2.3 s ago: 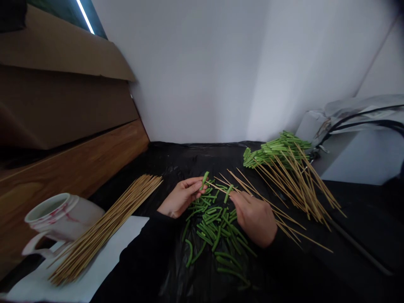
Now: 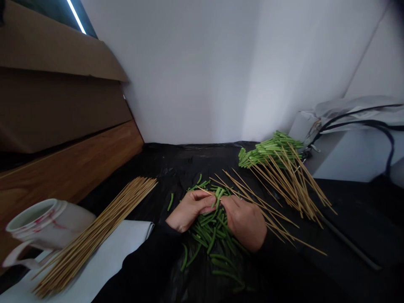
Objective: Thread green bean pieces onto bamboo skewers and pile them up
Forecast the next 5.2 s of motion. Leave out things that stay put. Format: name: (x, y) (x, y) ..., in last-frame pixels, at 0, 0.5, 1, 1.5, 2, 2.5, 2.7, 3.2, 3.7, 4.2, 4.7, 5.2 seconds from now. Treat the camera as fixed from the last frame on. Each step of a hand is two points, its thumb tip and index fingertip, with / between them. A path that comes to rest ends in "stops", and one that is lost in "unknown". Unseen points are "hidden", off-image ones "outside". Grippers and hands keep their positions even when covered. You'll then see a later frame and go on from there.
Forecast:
bamboo skewer with green beans: (221, 199) (230, 194) (229, 194) (229, 194) (226, 195) (226, 195) (226, 195) (225, 196) (225, 198) (225, 200) stops
green bean piece: (217, 197) (225, 188) (224, 190) (223, 191) (221, 193) (221, 193) (221, 193) (220, 193) (220, 195) (220, 197) stops
green bean piece: hidden hidden hidden (193, 187) (198, 178) (204, 181) (200, 180) (203, 181) (202, 181) (204, 184) stops
left hand: (218, 198)/(218, 197) (198, 186)/(199, 181) (198, 191)/(204, 190) (197, 187)/(194, 190) (197, 182)/(199, 178) (203, 186)/(204, 182) (201, 185)/(202, 181) (202, 187)/(202, 182) (202, 186)/(202, 184) (202, 189)/(202, 187) stops
right hand: (225, 204)/(223, 207) (236, 196)/(231, 196) (234, 197)/(231, 197) (233, 198)/(229, 197) (232, 200)/(227, 200) (232, 200)/(226, 199) (232, 200)/(226, 198) (232, 202)/(225, 200) (231, 203)/(225, 203) (232, 204)/(226, 206) (231, 206)/(225, 209) (231, 207)/(225, 209)

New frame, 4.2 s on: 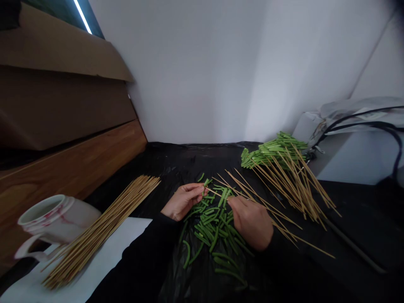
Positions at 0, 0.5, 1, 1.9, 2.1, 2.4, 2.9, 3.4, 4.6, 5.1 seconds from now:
green bean piece: (206, 183) (206, 185) (207, 186) (208, 187) (208, 187) (209, 187) (210, 186) (211, 189) (223, 192) (222, 191)
left hand: (205, 189)/(205, 186) (205, 190)/(204, 187) (206, 190)/(205, 188) (207, 192)/(207, 190) (208, 193)/(207, 191) (208, 193)/(208, 191) (209, 192)/(209, 190) (213, 197)/(212, 195) (207, 194)/(209, 188) (205, 194)/(207, 191)
right hand: (235, 204)/(228, 206) (234, 206)/(228, 208) (234, 207)/(228, 209) (233, 208)/(229, 212) (233, 209)/(229, 213) (232, 208)/(228, 213) (231, 204)/(227, 211) (231, 207)/(226, 213) (236, 198)/(230, 198) (235, 199)/(230, 200)

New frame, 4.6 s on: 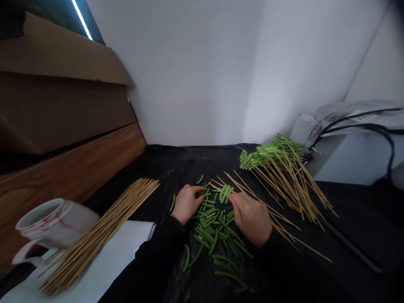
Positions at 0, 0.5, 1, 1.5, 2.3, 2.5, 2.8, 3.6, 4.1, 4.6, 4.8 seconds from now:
bamboo skewer with green beans: (230, 196) (229, 196) (231, 195) (229, 197) (228, 200) (228, 200) (227, 200) (227, 201) (227, 202) (227, 197) (239, 190)
green bean piece: hidden hidden (205, 186) (203, 182) (204, 184) (207, 185) (207, 185) (209, 186) (211, 188) (217, 192) (228, 184)
left hand: (207, 195)/(208, 189) (205, 195)/(207, 192) (202, 193)/(205, 192) (204, 185)/(205, 181) (206, 187)/(206, 184) (207, 189)/(207, 186) (207, 189)/(207, 186) (209, 191)/(209, 189) (212, 194)/(213, 193) (215, 195)/(214, 190) (210, 192)/(208, 189)
right hand: (235, 199)/(230, 198) (234, 200)/(229, 200) (234, 199)/(230, 200) (234, 201)/(229, 203) (232, 203)/(228, 205) (233, 203)/(228, 207) (233, 204)/(229, 210) (233, 205)/(229, 212) (231, 205)/(228, 212) (233, 201)/(228, 204) (243, 194)/(239, 195)

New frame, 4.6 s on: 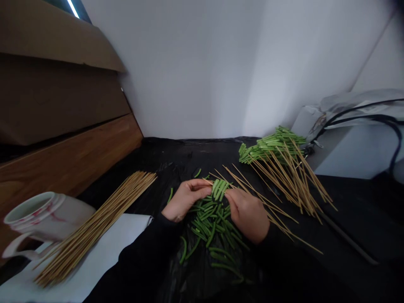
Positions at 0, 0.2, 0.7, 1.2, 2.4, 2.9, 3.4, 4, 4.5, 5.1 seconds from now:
bamboo skewer with green beans: (225, 192) (237, 185) (246, 179) (246, 180) (248, 178) (228, 192) (229, 191) (227, 195) stops
green bean piece: (215, 187) (226, 179) (236, 171) (235, 173) (238, 170) (217, 186) (217, 186) (216, 189) stops
green bean piece: hidden hidden hidden hidden (221, 191) (201, 177) (203, 176) (202, 185) (203, 181) (212, 187)
left hand: (212, 190)/(212, 185) (207, 186)/(206, 184) (226, 216)/(229, 214) (216, 205)/(219, 205) (219, 196)/(220, 193) (203, 182)/(205, 176) (204, 182)/(205, 177) (204, 183)/(205, 180) (205, 183)/(205, 181) (213, 189)/(212, 189)
right hand: (231, 196)/(226, 199) (241, 189)/(237, 190) (249, 182)/(248, 185) (248, 183)/(245, 184) (250, 180)/(247, 183) (233, 197)/(227, 195) (233, 196)/(227, 195) (232, 200)/(226, 200) stops

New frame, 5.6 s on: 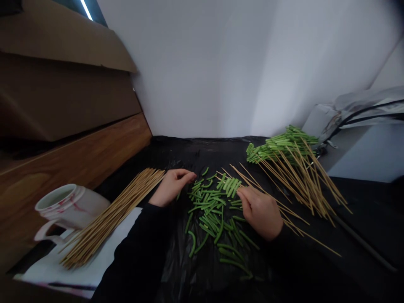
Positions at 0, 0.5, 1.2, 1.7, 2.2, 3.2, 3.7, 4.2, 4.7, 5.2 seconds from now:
curved green bean piece: (179, 195) (180, 189) (210, 174) (214, 175) (213, 176) (221, 180) (220, 180) (223, 178) stops
left hand: (198, 175)/(198, 179) (181, 195)/(178, 195) (211, 179)/(210, 176) (212, 180)/(212, 177) (211, 180)/(210, 178) (218, 185)/(217, 183) (214, 182)/(214, 181) (209, 199)/(206, 198) (208, 197)/(205, 196) (213, 187)/(211, 186)

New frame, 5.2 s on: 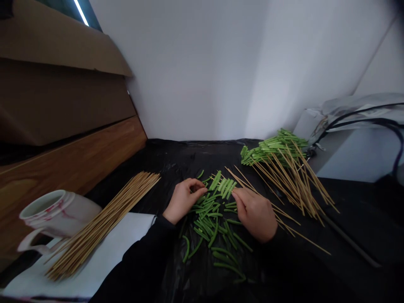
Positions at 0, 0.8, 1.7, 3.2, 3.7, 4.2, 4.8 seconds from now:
bamboo skewer with green beans: (232, 191) (228, 197) (266, 168) hidden hidden hidden hidden
short green bean piece: (205, 184) (211, 183) (223, 133) hidden hidden hidden hidden
bare bamboo skewer: hidden hidden (249, 194) (248, 194) (254, 183) (251, 196) (253, 209)
left hand: (207, 190)/(205, 190) (216, 191)/(212, 191) (189, 173)/(190, 168) (196, 179)/(198, 174) stops
right hand: (236, 195)/(231, 195) (232, 200)/(227, 204) (280, 177)/(274, 177) (255, 196)/(258, 200) (260, 188)/(257, 189) (256, 191)/(252, 196) (262, 201)/(264, 205)

